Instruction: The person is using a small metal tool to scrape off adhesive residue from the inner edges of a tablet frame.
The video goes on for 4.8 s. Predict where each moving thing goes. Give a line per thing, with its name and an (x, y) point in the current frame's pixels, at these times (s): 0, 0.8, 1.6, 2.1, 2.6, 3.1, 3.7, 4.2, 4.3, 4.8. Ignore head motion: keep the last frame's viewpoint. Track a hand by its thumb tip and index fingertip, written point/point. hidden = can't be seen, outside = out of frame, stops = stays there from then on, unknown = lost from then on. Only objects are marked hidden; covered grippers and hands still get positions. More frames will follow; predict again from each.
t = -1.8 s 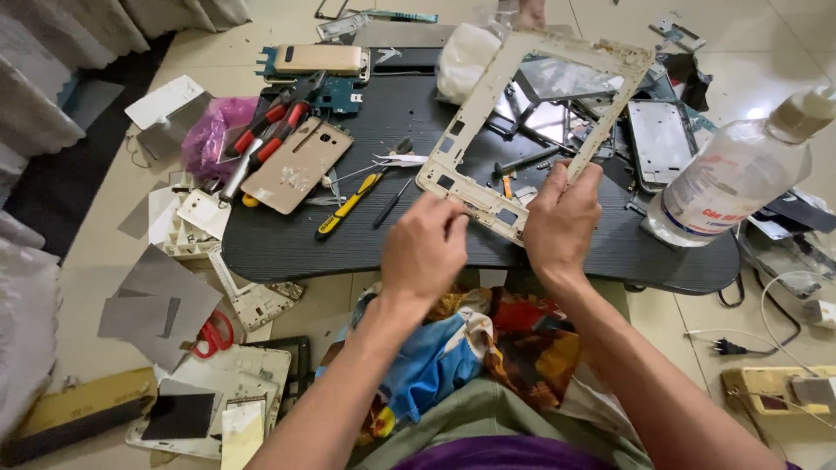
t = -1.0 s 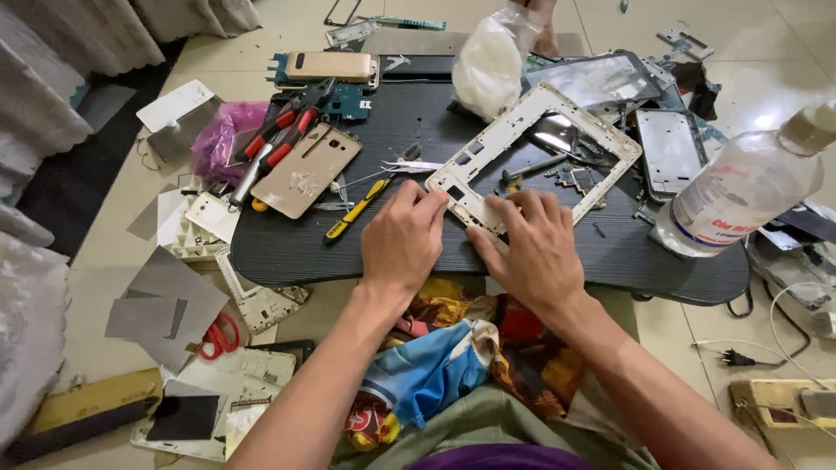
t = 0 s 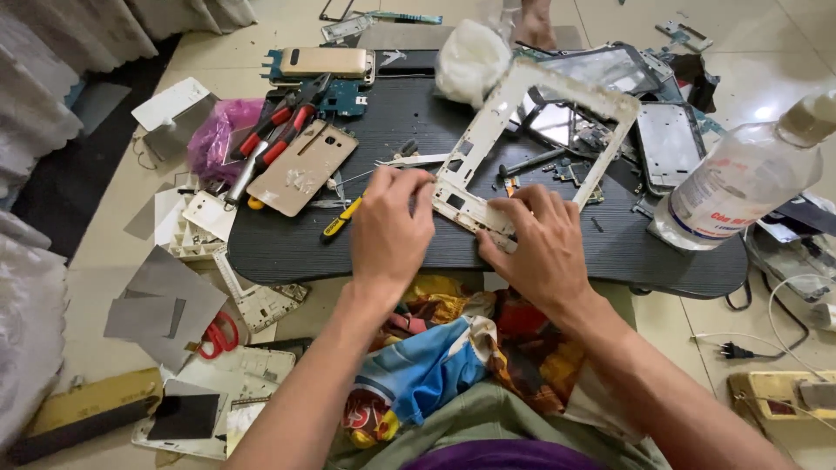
white tablet frame: (533, 157) (519, 164) (524, 170) (521, 169) (528, 151) (505, 172) (495, 170) (465, 150) (458, 144) (476, 150)
small gold metal scraper plate: hidden hidden hidden hidden hidden (433, 198) (431, 184) (409, 182) stops
left hand: (426, 189)/(431, 187) (446, 212)/(449, 211) (465, 240)/(464, 234) (456, 218)/(459, 217) (425, 202)/(434, 190) (432, 206)/(418, 177) (430, 183)/(428, 177) (406, 176)/(409, 172) stops
right hand: (481, 231)/(495, 203) (490, 246)/(515, 222) (476, 237)/(495, 202) (470, 252)/(488, 200) (468, 259)/(496, 194) (457, 291)/(483, 200) (470, 283)/(480, 203) (466, 269)/(478, 203) (470, 258)/(489, 193) (554, 160)/(553, 176)

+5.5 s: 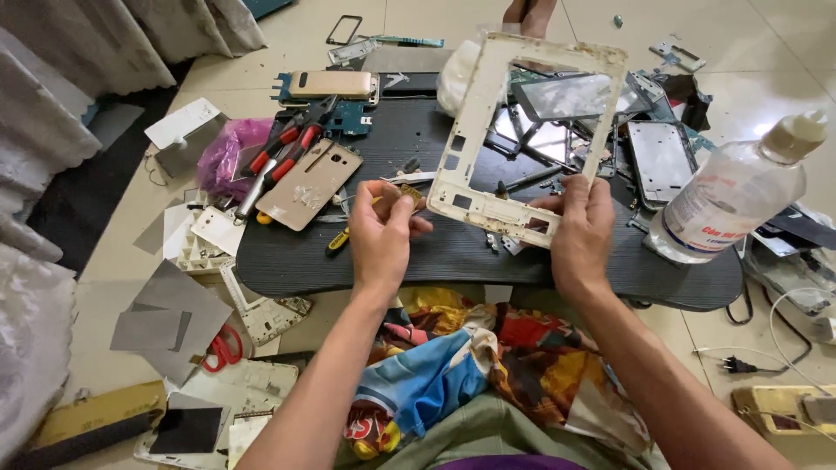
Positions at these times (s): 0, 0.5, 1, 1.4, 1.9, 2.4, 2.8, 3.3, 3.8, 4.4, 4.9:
white tablet frame: (526, 137) (530, 144) (530, 152) (541, 149) (545, 150) (543, 139) (547, 149) (546, 144) (543, 142) (500, 124) (508, 135)
left hand: (407, 198)/(398, 193) (434, 207)/(437, 199) (455, 209)/(451, 209) (483, 226)/(478, 232) (488, 224)/(488, 233) (496, 221)/(491, 228) (499, 208)/(498, 216) (507, 221)/(501, 226) (499, 226)/(493, 229) (444, 206)/(435, 204) (408, 195)/(407, 191)
right hand: (580, 177)/(564, 182) (552, 180)/(558, 189) (511, 203)/(554, 198) (512, 216)/(546, 216) (516, 213)/(544, 212) (515, 214)/(545, 211) (521, 210)/(547, 212) (520, 210)/(548, 206) (518, 211)/(546, 207) (490, 177)/(500, 181) (514, 177)/(518, 182)

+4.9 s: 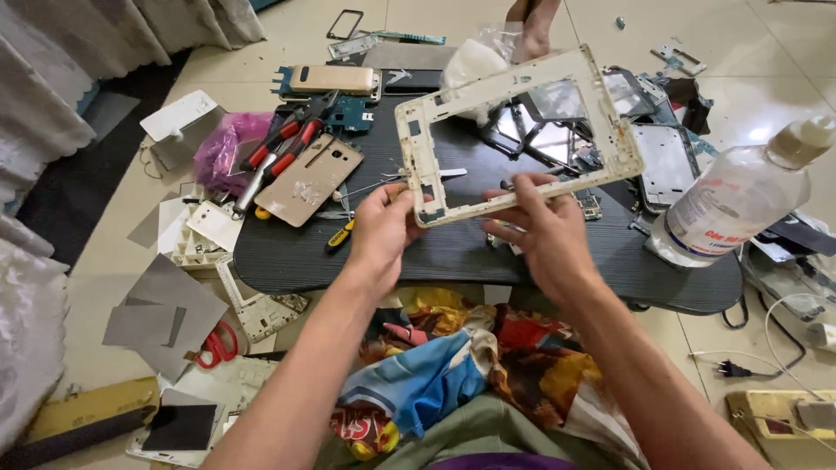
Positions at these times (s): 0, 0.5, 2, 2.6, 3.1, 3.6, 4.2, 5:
white tablet frame: (519, 134) (520, 173) (527, 179) stops
left hand: (415, 192)/(414, 188) (426, 196)/(432, 189) (427, 224)/(427, 225) (433, 227)/(430, 223) (439, 221)/(434, 220) (452, 223)/(448, 224) (445, 224)/(441, 222) (438, 229)/(433, 227)
right hand: (523, 177)/(527, 182) (480, 226)/(480, 215) (460, 234)/(472, 226) (459, 233)/(473, 228) (459, 236)/(473, 229) (462, 234)/(472, 227) (460, 233)/(472, 227) (456, 229)/(472, 227)

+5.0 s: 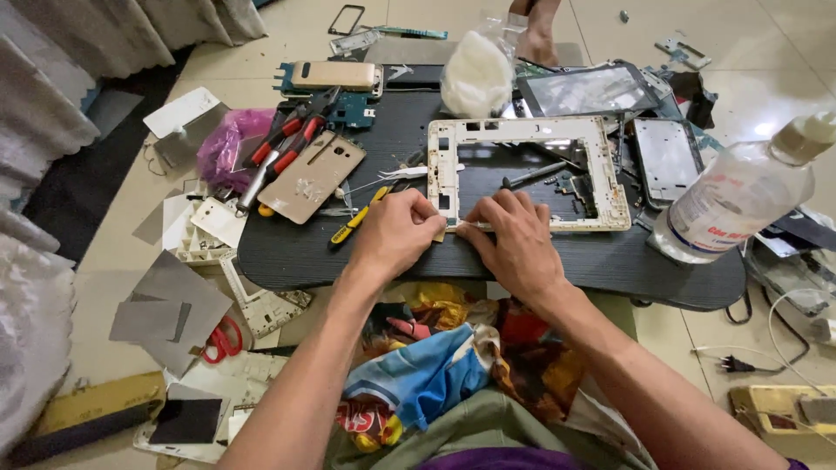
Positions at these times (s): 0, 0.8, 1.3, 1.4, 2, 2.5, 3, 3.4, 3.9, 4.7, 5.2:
white tablet frame: (526, 175) (524, 175) (577, 163) (571, 162) (563, 166) (560, 172) (556, 172) (527, 151) (522, 162) stops
small gold metal scraper plate: (439, 235) (419, 231) stops
dark gray precision screwdriver: (534, 174) (534, 174) (534, 174) (534, 174) (534, 174) (534, 174) (534, 174) (534, 174) (515, 182) (448, 207) (429, 210)
left hand: (439, 226)/(434, 224) (414, 217)/(412, 209) (372, 188)/(376, 188) (369, 188)/(375, 184) (389, 211)/(392, 201) (345, 216)/(352, 192) (354, 219)/(358, 200) (361, 219)/(367, 206) (367, 214)/(370, 204) (426, 193)/(432, 202) (400, 171)/(405, 190)
right hand: (457, 225)/(473, 223) (433, 214)/(464, 186) (468, 183)/(478, 185) (470, 180)/(478, 193) (472, 188)/(475, 191) (462, 196)/(469, 199) (460, 196)/(468, 201) (463, 191)/(472, 198) (529, 186)/(518, 174) (458, 205)/(452, 189) (487, 213)/(469, 199)

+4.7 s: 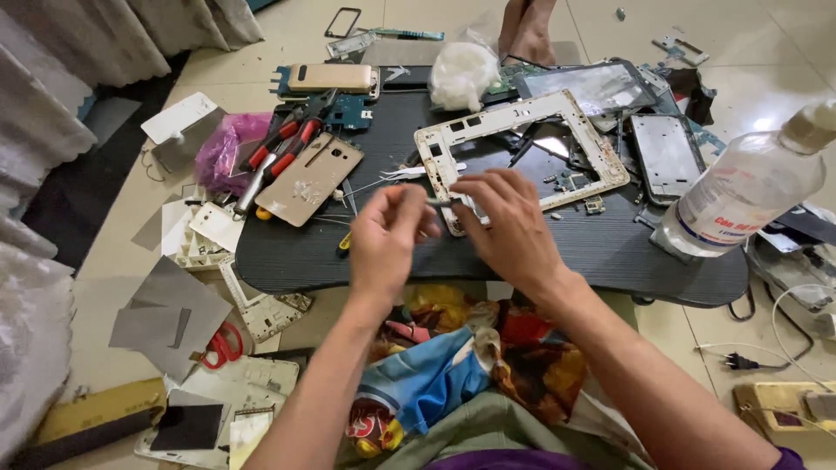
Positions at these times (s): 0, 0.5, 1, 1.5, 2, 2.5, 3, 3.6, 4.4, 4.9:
white tablet frame: (520, 161) (520, 161) (520, 161) (520, 161) (520, 161) (520, 161) (520, 161) (520, 161) (557, 151) (565, 150)
dark gray precision screwdriver: (441, 201) (423, 203) (485, 201) (494, 190) (492, 189) (461, 192) (477, 188) (412, 219) (418, 241) (415, 223)
left hand: (422, 190)/(428, 200) (395, 168)/(400, 187) (437, 184)/(443, 194) (435, 189)/(441, 197) (436, 193)/(442, 200) (450, 176)/(473, 156) (473, 175)/(491, 193) (387, 185)/(423, 205) (422, 248)/(424, 239) (426, 223)/(427, 222)
right hand: (454, 202)/(449, 186) (484, 210)/(465, 196) (475, 202)/(481, 197) (473, 215)/(470, 206) (471, 218)/(468, 208) (450, 218)/(460, 215) (459, 227)/(469, 220) (451, 194)/(472, 171) (441, 171)/(460, 178) (444, 172)/(461, 179)

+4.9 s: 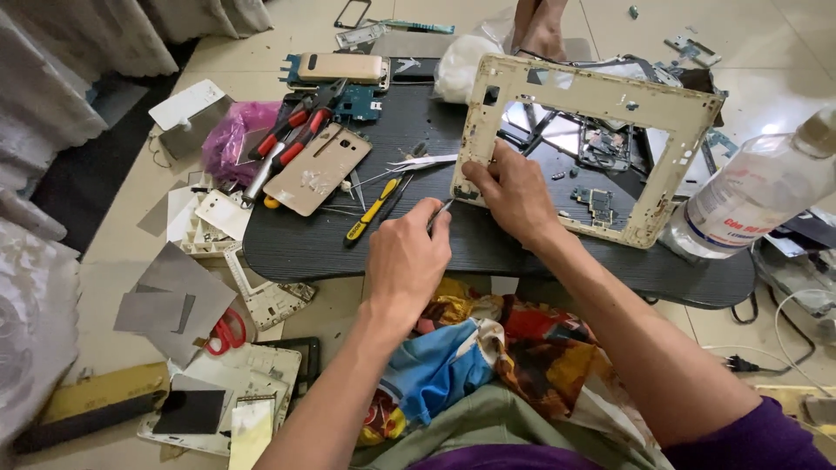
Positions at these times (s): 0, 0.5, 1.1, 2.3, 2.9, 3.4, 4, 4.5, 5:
white tablet frame: (585, 148) (586, 149) (593, 146) (595, 147) (595, 149) (597, 148) (596, 149) (597, 148) (558, 147)
dark gray precision screwdriver: (438, 215) (438, 216) (449, 205) hidden hidden hidden hidden hidden (402, 179)
left hand: (443, 216)/(442, 215) (444, 218)/(447, 217) (450, 218)/(451, 209) (453, 207)/(444, 209) (452, 213)/(446, 206) (455, 203)/(446, 211) (452, 211)/(442, 207) (452, 202)/(439, 213) (394, 199)/(400, 180)
right hand: (461, 166)/(477, 174) (462, 165)/(480, 174) (463, 167)/(481, 171) (467, 168)/(481, 173) (463, 172)/(482, 177) (465, 166)/(483, 175) (463, 169)/(486, 179) (465, 169)/(486, 176) (468, 172)/(492, 143)

